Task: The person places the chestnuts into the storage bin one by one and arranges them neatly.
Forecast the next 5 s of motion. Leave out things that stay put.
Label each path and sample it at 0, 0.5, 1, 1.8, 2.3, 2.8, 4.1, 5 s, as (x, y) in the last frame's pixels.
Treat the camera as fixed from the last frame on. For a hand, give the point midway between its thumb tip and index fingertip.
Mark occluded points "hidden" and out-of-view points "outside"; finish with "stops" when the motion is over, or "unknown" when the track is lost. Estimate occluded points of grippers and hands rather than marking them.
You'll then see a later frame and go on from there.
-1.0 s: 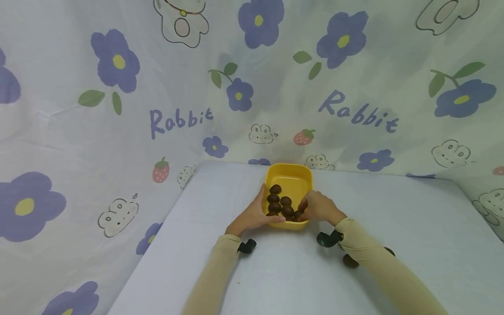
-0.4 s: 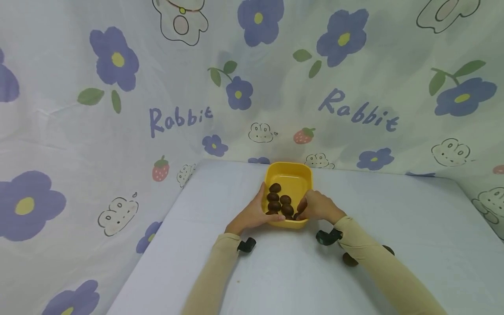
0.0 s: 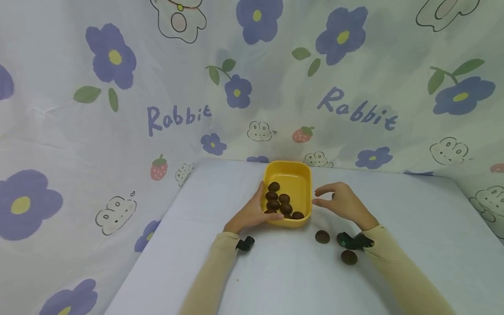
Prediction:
brown chestnut: (322, 236) (322, 236) (322, 236) (323, 236) (323, 236) (323, 236) (323, 206) (307, 196)
right hand: (306, 199) (316, 217) (317, 225) (317, 237) (316, 239) (315, 238) (317, 209) (300, 199)

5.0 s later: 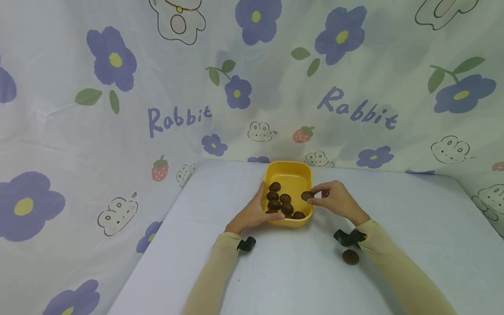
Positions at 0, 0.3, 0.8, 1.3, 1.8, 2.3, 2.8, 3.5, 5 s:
brown chestnut: (307, 196) (302, 199) (299, 205) stops
brown chestnut: (387, 249) (387, 249) (387, 249) (387, 249) (387, 249) (387, 249) (387, 249) (385, 250) (369, 211)
right hand: (301, 199) (295, 201) (292, 207) (291, 209) (292, 204) (325, 194) (369, 214) (375, 247) (362, 213)

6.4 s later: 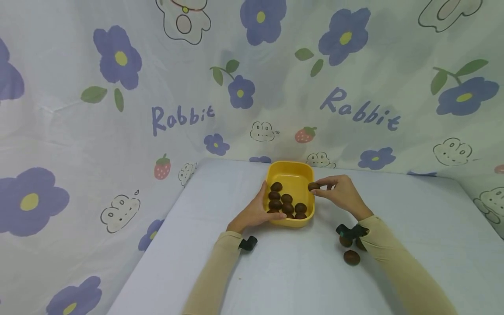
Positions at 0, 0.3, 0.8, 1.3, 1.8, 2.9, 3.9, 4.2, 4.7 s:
brown chestnut: (314, 186) (308, 190) (302, 194) (299, 196) stops
right hand: (305, 189) (299, 192) (292, 196) (289, 198) (289, 199) (291, 195) (353, 217) (356, 227) (356, 242)

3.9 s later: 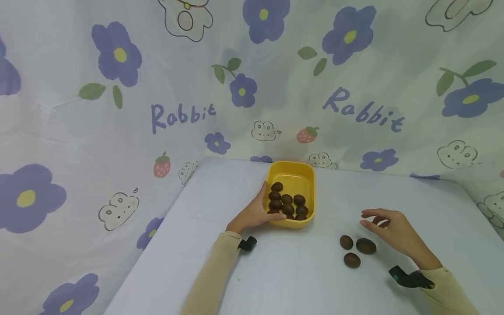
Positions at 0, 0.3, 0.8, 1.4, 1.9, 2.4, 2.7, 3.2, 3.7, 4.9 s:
large brown chestnut: (366, 246) (366, 246) (367, 244) (367, 243) (365, 237) (358, 215) (350, 194) (322, 175) (301, 168) (283, 177)
right hand: (355, 220) (357, 230) (358, 244) (359, 247) (358, 239) (354, 215) (346, 195) (317, 174) (296, 168) (277, 175)

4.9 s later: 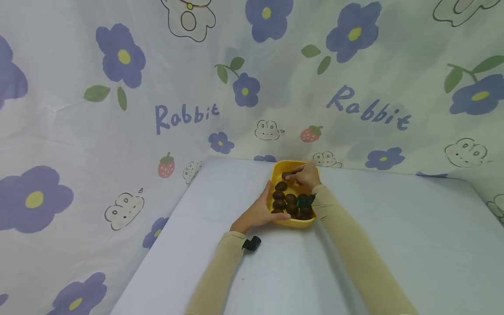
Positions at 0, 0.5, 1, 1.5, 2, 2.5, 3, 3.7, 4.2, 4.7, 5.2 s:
right hand: (281, 175) (280, 177) (280, 179) (283, 164) (311, 162) (341, 195) (350, 224) (343, 240) stops

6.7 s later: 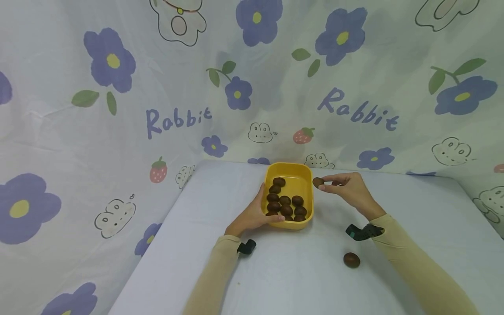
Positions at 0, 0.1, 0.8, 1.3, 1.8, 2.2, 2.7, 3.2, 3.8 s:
brown chestnut: (318, 182) (315, 180) (291, 175) (286, 181) (286, 187) (285, 191) stops
right hand: (313, 184) (309, 181) (284, 175) (279, 182) (278, 190) (278, 194) (277, 192) (295, 182) (338, 211)

